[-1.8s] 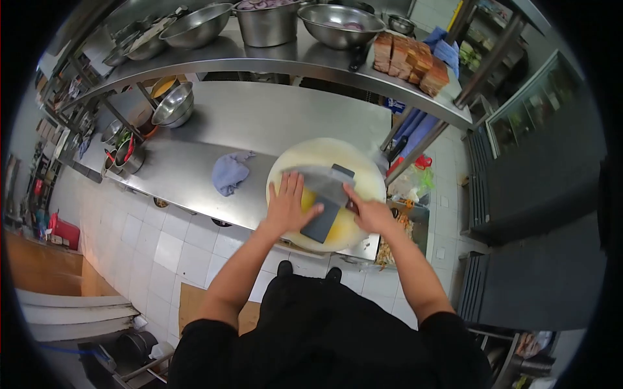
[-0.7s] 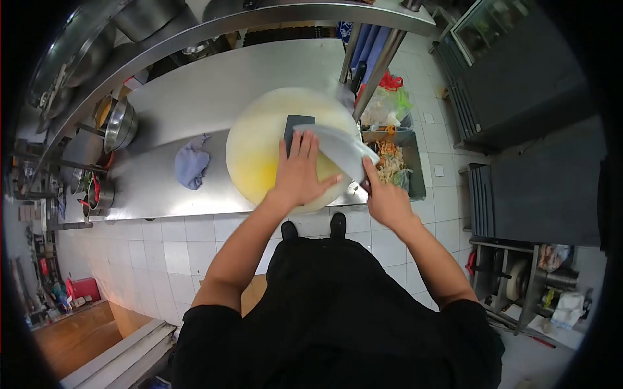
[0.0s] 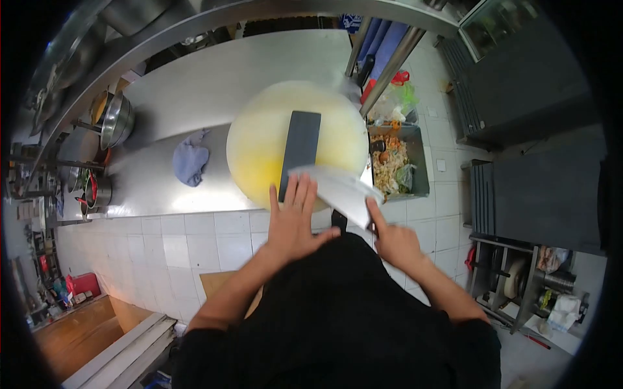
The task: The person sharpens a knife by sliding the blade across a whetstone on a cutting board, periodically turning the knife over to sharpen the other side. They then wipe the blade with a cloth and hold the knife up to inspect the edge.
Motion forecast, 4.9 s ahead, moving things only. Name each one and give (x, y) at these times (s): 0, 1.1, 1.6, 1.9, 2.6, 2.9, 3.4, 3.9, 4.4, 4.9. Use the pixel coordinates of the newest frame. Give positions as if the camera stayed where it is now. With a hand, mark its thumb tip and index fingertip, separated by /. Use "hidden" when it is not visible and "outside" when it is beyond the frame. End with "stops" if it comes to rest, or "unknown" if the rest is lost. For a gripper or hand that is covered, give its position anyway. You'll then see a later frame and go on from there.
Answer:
wide steel knife with dark wooden handle: (338, 192) (293, 162) (291, 163) (289, 136) (301, 156) (302, 140) (321, 140) (353, 142) (350, 142) (330, 135)
left hand: (335, 222)/(309, 171) (302, 198)/(268, 161) (298, 202)/(266, 165) (297, 179)/(265, 145) (304, 193)/(272, 153) (305, 179)/(275, 139) (321, 178)/(295, 135) (348, 177)/(331, 131) (350, 175)/(330, 129) (332, 166)/(308, 122)
right hand: (377, 225)/(370, 188) (337, 178)/(317, 151) (336, 174)/(315, 149) (329, 154)/(314, 130) (339, 170)/(322, 146) (338, 163)/(324, 138) (356, 171)/(344, 140) (383, 179)/(378, 147) (384, 184)/(376, 150) (363, 169)/(353, 136)

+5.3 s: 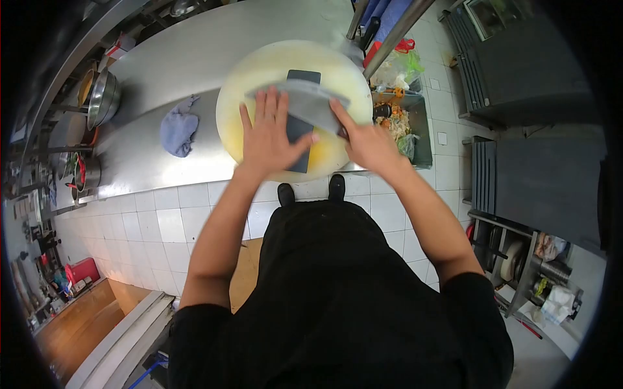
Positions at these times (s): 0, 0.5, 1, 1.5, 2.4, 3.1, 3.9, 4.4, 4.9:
wide steel knife with dark wooden handle: (310, 105) (291, 106) (291, 112) (318, 104) (329, 125) (286, 115) (313, 121) (340, 119) (333, 114)
left hand: (313, 140)/(281, 94) (298, 139)/(258, 100) (301, 150)/(260, 108) (327, 143)/(291, 96) (330, 157)/(298, 109) (293, 150)/(251, 112) (321, 159)/(284, 111) (344, 157)/(315, 103) (335, 145)/(306, 97)
right hand: (348, 141)/(335, 102) (334, 137)/(313, 101) (340, 138)/(312, 104) (363, 141)/(344, 101) (366, 159)/(353, 118) (331, 138)/(304, 106) (360, 153)/(336, 115) (380, 158)/(366, 120) (371, 149)/(359, 110)

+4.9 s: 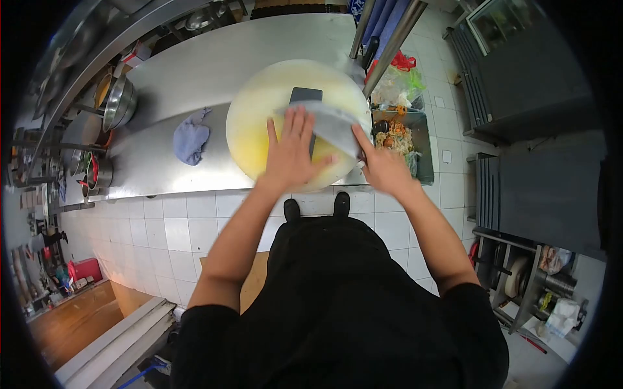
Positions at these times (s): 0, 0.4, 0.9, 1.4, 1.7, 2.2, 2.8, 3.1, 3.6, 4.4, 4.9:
wide steel knife with dark wooden handle: (333, 128) (296, 168) (290, 169) (290, 161) (284, 119) (290, 111) (335, 128) (357, 116) (301, 108) (309, 169) (339, 172)
left hand: (334, 158)/(308, 112) (304, 201)/(268, 157) (301, 201)/(261, 162) (301, 195)/(262, 159) (294, 152)/(256, 119) unknown
right hand: (368, 163)/(357, 125) (346, 184)/(316, 151) (339, 173)/(306, 148) (338, 169)/(307, 145) (330, 136)/(302, 109) (337, 135)/(310, 103) (378, 161)/(360, 122) (388, 158)/(383, 122) (340, 139)/(323, 102) (359, 194)/(334, 157) (369, 196)/(372, 203)

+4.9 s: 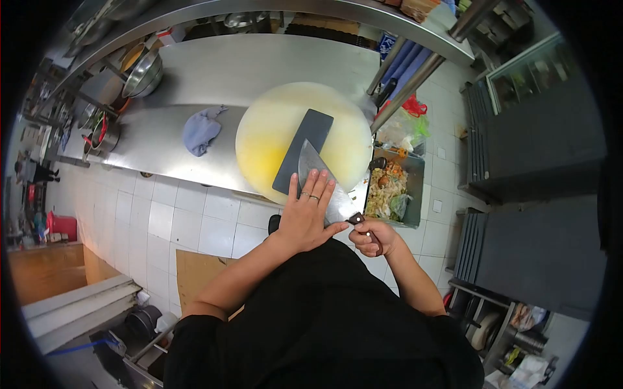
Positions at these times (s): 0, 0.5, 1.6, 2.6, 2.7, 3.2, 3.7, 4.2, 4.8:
wide steel knife with dark wooden handle: (332, 194) (338, 140) (332, 108) (337, 127) (338, 122) (342, 132) (346, 138) (344, 135) (345, 143)
left hand: (345, 223)/(330, 177) (357, 161)/(331, 126) (349, 126)/(323, 97) (355, 148)/(331, 113) (355, 140)/(331, 107) (358, 158)/(335, 118) (362, 162)/(338, 125) (363, 161)/(337, 126) (363, 167)/(337, 131)
right hand: (355, 223)/(356, 230) (355, 159)/(356, 163) (340, 129)/(340, 136) (351, 153)/(354, 156) (348, 147)/(352, 153) (353, 157)/(358, 164) (359, 168)/(362, 173) (360, 161)/(361, 169) (360, 166)/(362, 174)

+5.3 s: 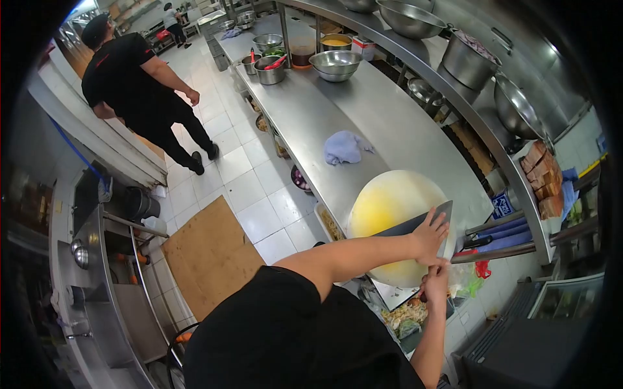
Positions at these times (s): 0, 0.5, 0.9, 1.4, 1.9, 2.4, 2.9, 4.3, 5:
wide steel knife with dark wooden handle: (443, 239) (443, 227) (414, 254) (397, 274) (403, 272) (406, 272) (415, 267) (433, 259) (395, 284)
left hand: (443, 266)/(443, 229) (445, 251)/(445, 216) (414, 282)/(420, 239) (397, 299)/(409, 254) (400, 299)/(415, 257) (403, 296)/(418, 255) (413, 289)/(424, 249) (426, 286)/(437, 247) (393, 310)/(410, 268)
right hand: (432, 262)/(427, 267) (436, 245)/(429, 252) (414, 278)/(416, 279) (404, 293)/(408, 293) (407, 295)/(410, 293) (410, 292)/(413, 293) (415, 286)/(417, 286) (425, 285)/(420, 293) (401, 306)/(406, 300)

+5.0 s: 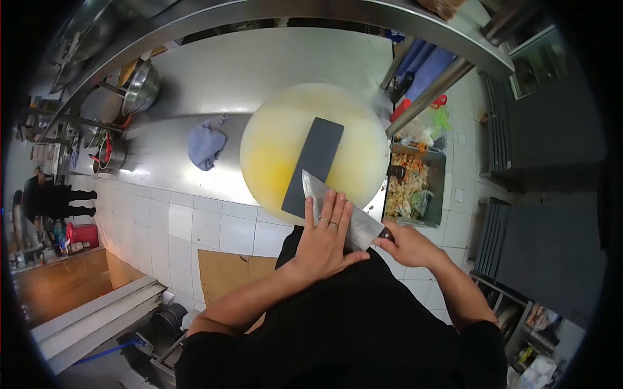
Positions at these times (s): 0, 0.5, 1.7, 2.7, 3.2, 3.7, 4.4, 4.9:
wide steel knife with dark wooden handle: (349, 218) (335, 186) (348, 219) (346, 223) (340, 217) (345, 204) stops
left hand: (367, 247)/(346, 195) (353, 205)/(333, 157) (368, 249)/(347, 195) (360, 254)/(345, 197) (359, 246)/(343, 188) (361, 234)/(348, 177) (361, 245)/(349, 189) (356, 238)/(346, 185)
right hand: (375, 230)/(377, 216) (354, 204)/(359, 193) (373, 230)/(377, 217) (366, 238)/(372, 228) (360, 235)/(369, 233) (365, 225)/(372, 225) (370, 230)/(378, 229) (366, 230)/(377, 225)

